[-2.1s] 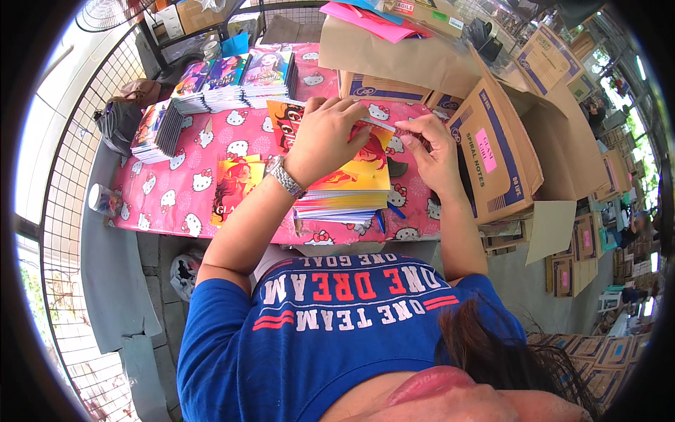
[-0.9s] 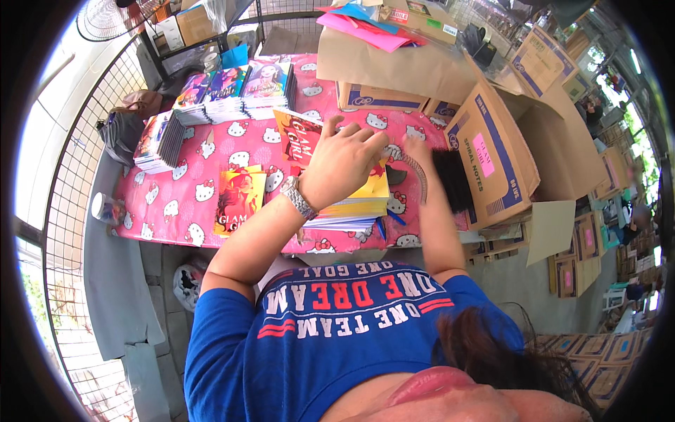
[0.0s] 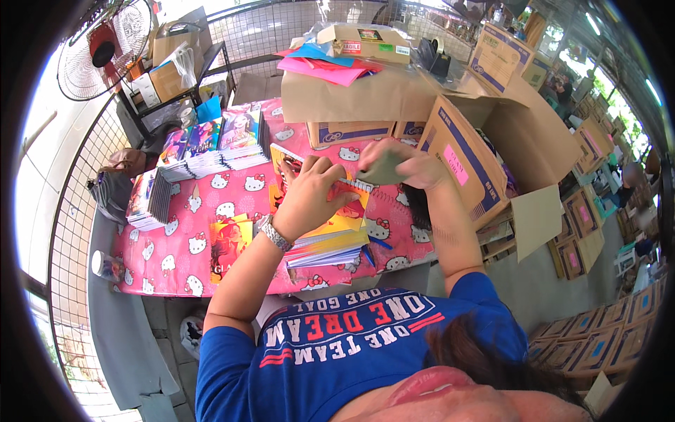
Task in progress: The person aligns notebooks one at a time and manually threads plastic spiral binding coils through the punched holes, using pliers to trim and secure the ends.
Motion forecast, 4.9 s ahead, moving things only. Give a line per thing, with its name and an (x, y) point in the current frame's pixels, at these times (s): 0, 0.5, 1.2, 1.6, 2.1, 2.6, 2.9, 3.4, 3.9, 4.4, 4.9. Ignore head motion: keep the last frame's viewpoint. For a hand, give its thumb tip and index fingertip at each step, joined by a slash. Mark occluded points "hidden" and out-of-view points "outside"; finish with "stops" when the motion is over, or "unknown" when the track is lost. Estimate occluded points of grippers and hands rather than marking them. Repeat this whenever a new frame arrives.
dark green rubber pad: (381, 169) (376, 170) (345, 159) (358, 162) (339, 173) (336, 164) (334, 161) (306, 157) (323, 144) (379, 196) (379, 196)
blue-handled pliers: (374, 247) (374, 247) (374, 247) (374, 247) (374, 247) (374, 247) (374, 247) (374, 247) (374, 247) (368, 249) (273, 211)
black spiral binding coil: (401, 203) (397, 200) (377, 187) (378, 172) (374, 199) (377, 189) (371, 184) (352, 171) (339, 156) (327, 148) (326, 150)
left hand: (354, 196)/(341, 179) (352, 198)/(337, 176) (331, 186)/(319, 166) (345, 184)/(325, 169) (315, 193)/(309, 171) (329, 189)/(316, 166) (326, 188)/(312, 164) (302, 179)/(291, 162) (293, 171)/(284, 160) (298, 164)/(292, 154) (293, 171)/(290, 170)
right hand: (377, 183)/(358, 176) (396, 177)/(364, 168) (347, 172)/(329, 162) (368, 160)/(344, 162) (349, 180)/(320, 164) (368, 163)/(329, 150) (367, 158)/(328, 149) (326, 158)/(307, 149) (336, 154)/(332, 148) (373, 253)/(381, 230) (313, 211)/(316, 175)

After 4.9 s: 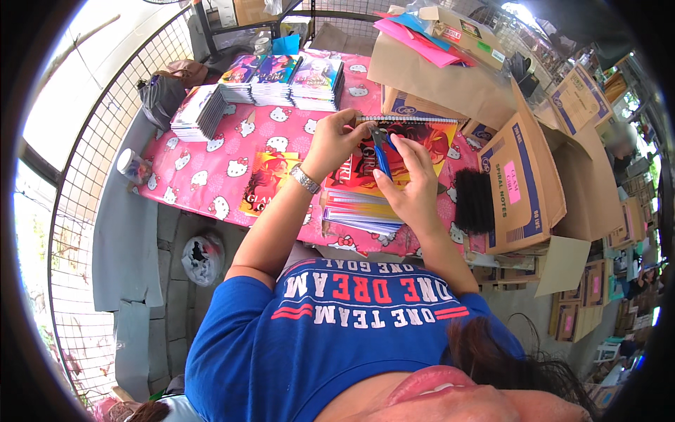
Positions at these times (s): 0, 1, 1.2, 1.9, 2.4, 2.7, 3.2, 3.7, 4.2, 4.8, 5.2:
red and yellow Glam Girl notebook: (405, 148) (276, 178) stops
red and yellow Glam Girl notebook: (364, 174) (364, 174) (364, 174) (389, 158) (395, 149) (400, 147) (395, 155) (398, 154) (404, 159) (407, 151) (403, 159)
dark green rubber pad: (434, 183) (434, 183) (434, 183) (434, 183) (434, 183) (434, 183) (434, 183) (434, 183) (434, 183) (459, 136) (463, 152)
blue-handled pliers: (381, 152) (416, 220) stops
black spiral binding coil: (407, 119) (274, 220) hidden hidden hidden hidden hidden hidden hidden hidden hidden
black spiral binding coil: hidden hidden hidden (466, 183) (460, 149) (451, 149) (458, 150) (450, 161) (442, 182) (480, 179) (472, 188)
left hand: (369, 127)/(365, 125) (300, 135)/(305, 122) (370, 132)/(373, 127) (384, 131)/(390, 120) (374, 115)/(386, 108) (395, 136)/(395, 124) (409, 148)/(406, 138) (413, 153)/(423, 141) (425, 166)/(425, 157) (420, 149)/(417, 128) (420, 164)/(407, 143)
right hand: (380, 172)/(395, 138) (412, 216)/(419, 202) (450, 196)/(459, 192) (471, 175)/(471, 167) (454, 145)/(449, 134) (439, 144)/(435, 132) (446, 147)/(443, 135) (441, 162)/(437, 146) (441, 146)/(441, 146) (480, 138)/(444, 112) (486, 156)/(454, 138)

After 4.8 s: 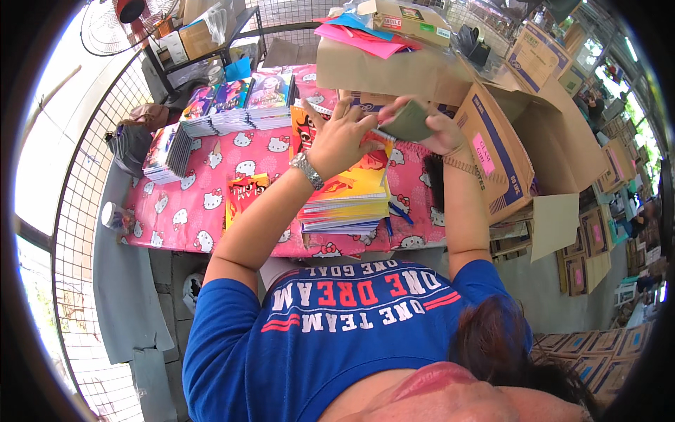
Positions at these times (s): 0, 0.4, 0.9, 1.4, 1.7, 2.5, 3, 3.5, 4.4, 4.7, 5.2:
red and yellow Glam Girl notebook: (342, 151) (341, 161) (338, 159) (343, 156) (344, 156) (344, 159) (352, 160) (351, 155) (345, 143) (343, 145) (236, 185)
dark green rubber pad: (408, 122) (414, 136) (403, 133) (384, 137) (388, 123) (361, 125) (351, 115) hidden hidden hidden (394, 167)
blue-handled pliers: (395, 216) (395, 216) (395, 216) (395, 216) (395, 216) (395, 216) (395, 216) (395, 216) (339, 157) (332, 161) (403, 180)
black spiral binding coil: (443, 159) (434, 170) (422, 168) (413, 157) (407, 159) (392, 145) (385, 137) (371, 128) (356, 109) (352, 111) (234, 222)
left hand: (377, 144)/(369, 124) (379, 158)/(362, 141) (359, 157)/(343, 129) (362, 153)/(343, 132) (358, 154)/(342, 133) (353, 146)/(335, 122) (336, 140)/(326, 124) (330, 133)/(317, 119) (320, 130)/(320, 127) (312, 134)/(315, 124) (213, 213)/(211, 206)
right hand: (430, 119)/(391, 102) (440, 135)/(403, 125) (406, 132)/(379, 127) (398, 128)/(376, 128) (396, 116)/(369, 120) (362, 115)/(347, 118) (349, 113)/(335, 113) (359, 124)/(357, 122) (343, 175)/(349, 138) (332, 173)/(333, 153) (402, 182)/(407, 169)

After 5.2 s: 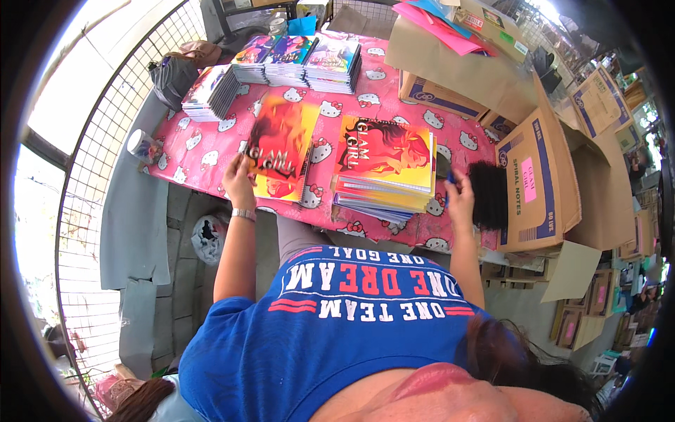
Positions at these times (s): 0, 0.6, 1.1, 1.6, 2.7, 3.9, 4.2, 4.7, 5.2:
red and yellow Glam Girl notebook: (281, 137) (287, 156) stops
red and yellow Glam Girl notebook: (385, 150) (396, 153) (434, 122) (444, 130) (450, 136) (506, 165) (520, 175) (505, 163) (484, 161)
dark green rubber pad: (442, 165) (442, 165) (442, 165) (442, 165) (442, 165) (462, 155) (492, 161) (465, 148) (463, 128)
blue-handled pliers: (448, 180) (433, 211) stops
black spiral binding coil: hidden hidden (484, 179) (467, 153) (455, 158) (463, 194) (474, 200) (470, 188) (473, 167)
left hand: (247, 159)/(246, 152) (395, 122)/(396, 116) (401, 111)/(407, 102) (423, 126)/(433, 118) (432, 150)/(441, 138) (432, 167)/(429, 143) (430, 168)/(427, 142) (435, 171)/(431, 140) (426, 148)/(417, 122)
right hand: (446, 182)/(453, 171) (462, 192)/(470, 189) (488, 179)/(493, 156) (463, 148)/(460, 133) (454, 134)/(453, 118) (483, 174)/(457, 148) (513, 178)/(481, 139) (469, 164)/(443, 134) (483, 136)/(444, 113)

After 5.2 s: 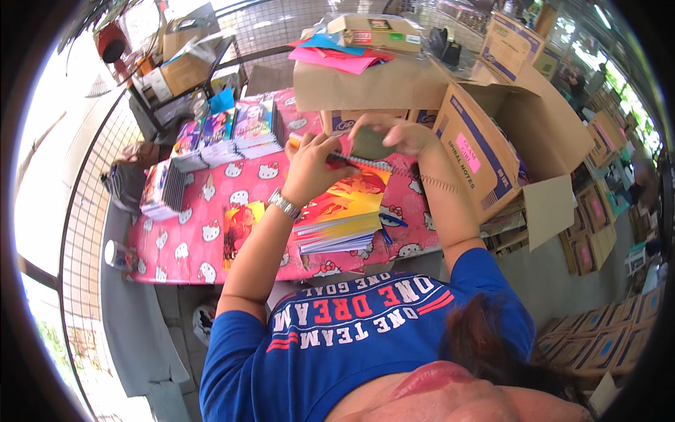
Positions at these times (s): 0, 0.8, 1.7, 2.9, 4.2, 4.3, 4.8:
red and yellow Glam Girl notebook: (337, 179) (346, 177) (344, 178) (342, 162) (245, 231) stops
red and yellow Glam Girl notebook: (322, 209) (322, 209) (322, 209) (322, 209) (333, 188) (330, 187) (320, 183)
dark green rubber pad: (370, 143) (355, 135) (330, 137) hidden (381, 185) stops
blue-handled pliers: (389, 224) (389, 224) (389, 224) (326, 179) (388, 226) stops
black spiral binding coil: (399, 171) (381, 160) (361, 154) (343, 132) hidden hidden hidden
black spiral binding coil: hidden hidden hidden hidden hidden (429, 173) (414, 181)
left hand: (353, 174)/(336, 155) (323, 158)/(314, 141) (324, 157)/(308, 142) (308, 161)/(308, 154) (330, 169)/(330, 160) (328, 163)/(328, 153) (330, 166)/(338, 150)
right hand: (391, 142)/(353, 137) (371, 135)/(336, 131) (342, 137)/(324, 141) (331, 197)/(334, 161) (423, 181)/(423, 177) (427, 174)/(426, 168) (405, 184)/(402, 179)

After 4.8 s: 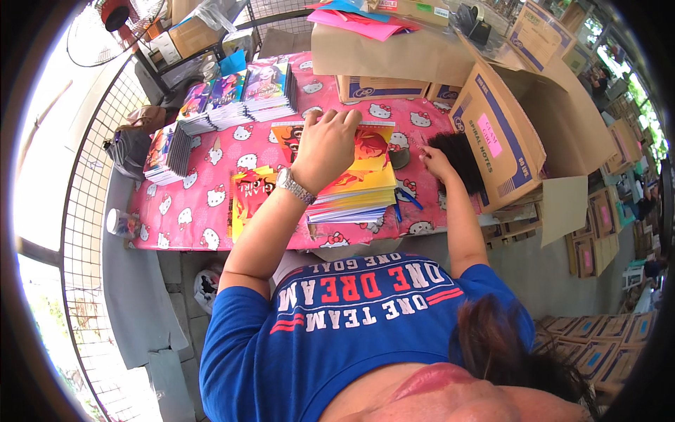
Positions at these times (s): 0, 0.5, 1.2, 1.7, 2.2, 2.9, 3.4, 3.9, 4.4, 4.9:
red and yellow Glam Girl notebook: (335, 151) (336, 151) (337, 148) (331, 148) (332, 148) (331, 152) (329, 154) (350, 151) (341, 143) (342, 143)
dark green rubber pad: (399, 157) (399, 157) (399, 157) (399, 157) (399, 157) (399, 157) (391, 110) (420, 130) (408, 128) (377, 118)
black spiral binding coil: (429, 154) (435, 139) (432, 129) (415, 130) (415, 131) (412, 141) (416, 177) (427, 172) (429, 165) (413, 152)
left hand: (346, 133)/(356, 117) (348, 135)/(358, 122) (355, 134)/(360, 123) (375, 129)/(375, 120) (377, 133)/(374, 125) (379, 147)/(378, 136) (361, 159)/(348, 142) (382, 161)/(372, 133) (377, 160)/(362, 134) (353, 147)/(338, 118)
right hand: (420, 157)/(417, 151) (437, 125)/(428, 117) (438, 107)/(424, 101) (406, 126)/(394, 117) (404, 131)/(397, 121) (405, 108)/(399, 105) (393, 112)/(376, 105) (428, 134)/(404, 128) (415, 130)/(385, 122) (370, 120)/(358, 121)

